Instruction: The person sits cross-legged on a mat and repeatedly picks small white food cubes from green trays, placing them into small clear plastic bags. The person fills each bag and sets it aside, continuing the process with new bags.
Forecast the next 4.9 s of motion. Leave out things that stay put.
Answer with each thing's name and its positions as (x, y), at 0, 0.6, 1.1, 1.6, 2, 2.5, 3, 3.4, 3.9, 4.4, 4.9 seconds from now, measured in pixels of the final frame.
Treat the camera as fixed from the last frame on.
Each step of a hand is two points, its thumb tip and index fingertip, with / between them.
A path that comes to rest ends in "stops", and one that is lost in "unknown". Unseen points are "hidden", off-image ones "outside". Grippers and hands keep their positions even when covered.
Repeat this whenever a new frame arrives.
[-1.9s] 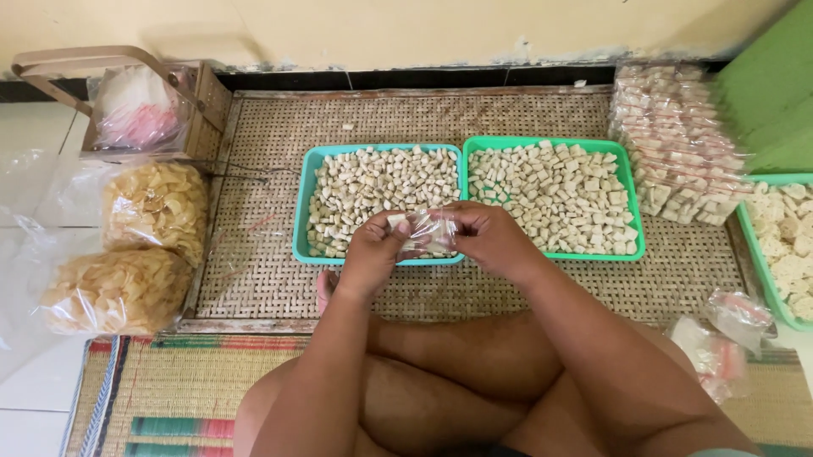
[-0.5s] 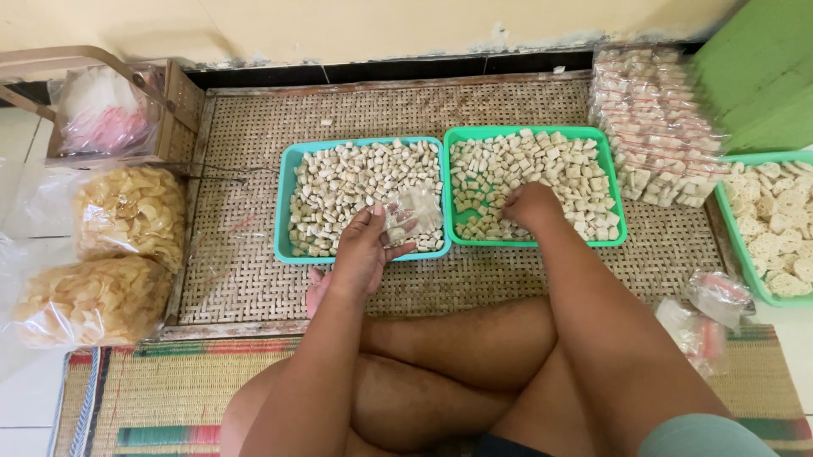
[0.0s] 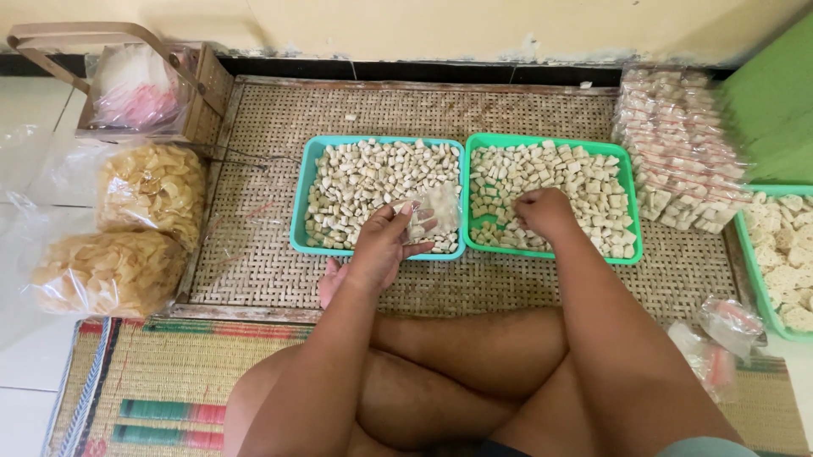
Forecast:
small white food cube: hidden (467, 201) (448, 221) (438, 234) (434, 238) hidden hidden hidden hidden hidden hidden
small white food cube: hidden hidden hidden hidden hidden hidden hidden hidden (493, 213) (465, 213) (464, 211)
right hand: (516, 206)/(515, 207) (474, 204)/(476, 197) (455, 223)/(456, 215) (459, 238)/(455, 229) (459, 240)/(450, 231) (459, 237)/(442, 228) (520, 200)/(517, 190) (512, 236)/(515, 232) (497, 219)/(498, 216) (473, 221)/(471, 208) (476, 217)/(473, 207)

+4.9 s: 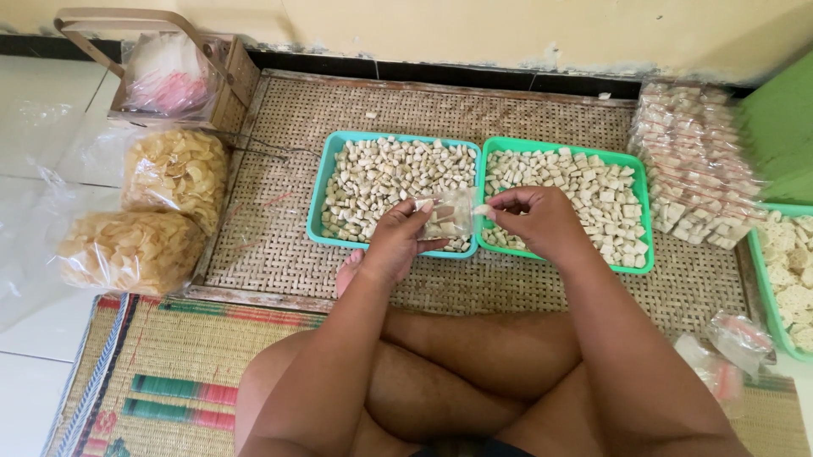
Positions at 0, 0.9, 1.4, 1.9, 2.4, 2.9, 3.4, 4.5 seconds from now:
left hand: (431, 205)/(438, 200) (438, 208)/(444, 206) (442, 209)/(444, 201) (451, 222)/(442, 202) (441, 213)/(430, 195) stops
right hand: (493, 215)/(491, 206) (476, 215)/(473, 206) (470, 223)/(463, 212) (468, 224)/(461, 216) (537, 179)/(534, 165) (558, 200)/(559, 197) (529, 216)/(533, 210) (482, 211)/(485, 200)

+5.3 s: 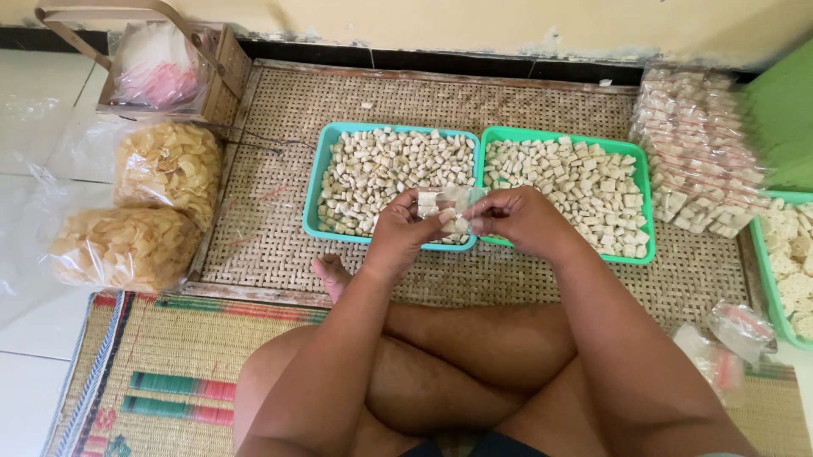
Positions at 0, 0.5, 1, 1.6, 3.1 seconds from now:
right hand: (471, 228)/(468, 217) (478, 221)/(467, 210) (525, 190)/(526, 178) (502, 234)/(505, 234) (471, 216)/(470, 204)

